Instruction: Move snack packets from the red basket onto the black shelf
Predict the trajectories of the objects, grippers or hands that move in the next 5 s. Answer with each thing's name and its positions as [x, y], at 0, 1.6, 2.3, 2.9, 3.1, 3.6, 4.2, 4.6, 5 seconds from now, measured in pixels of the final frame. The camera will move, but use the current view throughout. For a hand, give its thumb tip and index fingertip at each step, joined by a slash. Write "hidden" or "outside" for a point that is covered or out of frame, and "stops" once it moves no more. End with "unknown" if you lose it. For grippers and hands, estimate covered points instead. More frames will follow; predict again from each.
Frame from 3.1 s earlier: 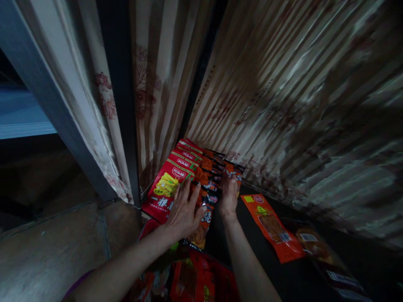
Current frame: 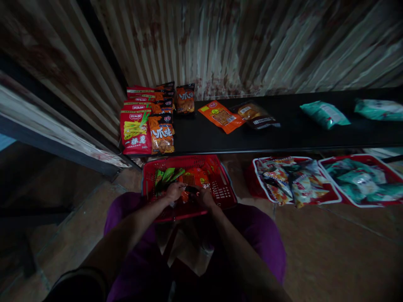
orange and black snack packet: hidden [189, 252] [193, 233] [193, 228] [192, 228] [183, 214] [191, 214] [192, 210] [189, 215]

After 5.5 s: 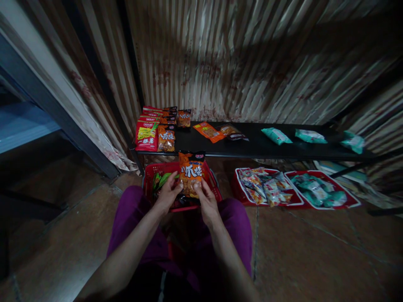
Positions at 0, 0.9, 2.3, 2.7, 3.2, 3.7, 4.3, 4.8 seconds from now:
orange and black snack packet: [191, 174] [187, 176] [186, 189] [186, 191] [188, 190] [181, 184] stops
left hand: [184, 184]/[179, 172] [191, 176]/[185, 167] [181, 173]/[182, 172] [179, 171]/[181, 174] [186, 186]/[187, 180] [180, 177]/[179, 174] [181, 179]/[179, 174] [183, 180]/[180, 175]
right hand: [195, 184]/[196, 175] [187, 191]/[194, 176] [194, 172]/[197, 171] [195, 170]/[198, 173] [198, 168]/[201, 172] [191, 180]/[191, 176] [187, 185]/[188, 181] [188, 186]/[194, 178]

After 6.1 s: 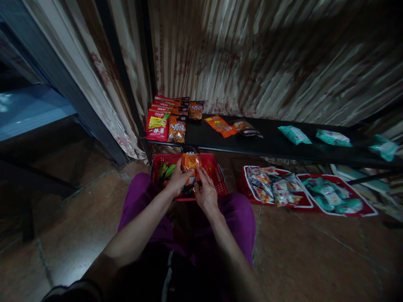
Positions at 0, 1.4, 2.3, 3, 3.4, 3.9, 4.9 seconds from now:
orange and black snack packet: [190, 167] [197, 171] [200, 172] [201, 174] [204, 171] [209, 161] [216, 144]
left hand: [195, 170]/[186, 157] [192, 162]/[190, 165] [198, 163]/[196, 159] [201, 168]/[198, 162] [202, 171]/[200, 165] [206, 166]/[203, 160] [213, 147]/[210, 144]
right hand: [197, 183]/[197, 167] [205, 180]/[204, 175] [212, 161]/[212, 160] [212, 157]/[215, 161] [216, 153]/[218, 158] [219, 144]/[220, 149] [224, 128]/[225, 133]

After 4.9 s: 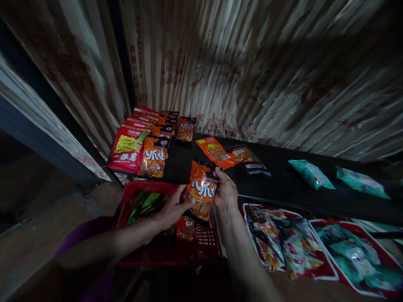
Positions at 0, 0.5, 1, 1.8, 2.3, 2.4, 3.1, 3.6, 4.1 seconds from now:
orange and black snack packet: [202, 190] [199, 190] [198, 187] [198, 188] [194, 178] [193, 174] [198, 162] [197, 162] [197, 158]
left hand: [196, 199]/[194, 188] [193, 187]/[193, 181] [193, 184]/[191, 182] [191, 182]/[190, 185] [187, 173]/[187, 175] [185, 169]/[185, 171] [187, 171]/[186, 160] [186, 170]/[182, 160] [185, 167]/[184, 157]
right hand: [216, 167]/[218, 172] [209, 163]/[213, 168] [208, 162]/[212, 167] [211, 163]/[214, 168] [208, 162]/[203, 164] [205, 166]/[200, 167] [195, 184]/[199, 172] [193, 180]/[198, 170] [193, 172]/[200, 161]

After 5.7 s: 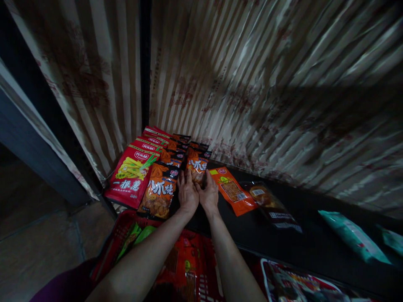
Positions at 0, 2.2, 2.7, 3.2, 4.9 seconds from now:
orange and black snack packet: hidden hidden [154, 283] outside outside

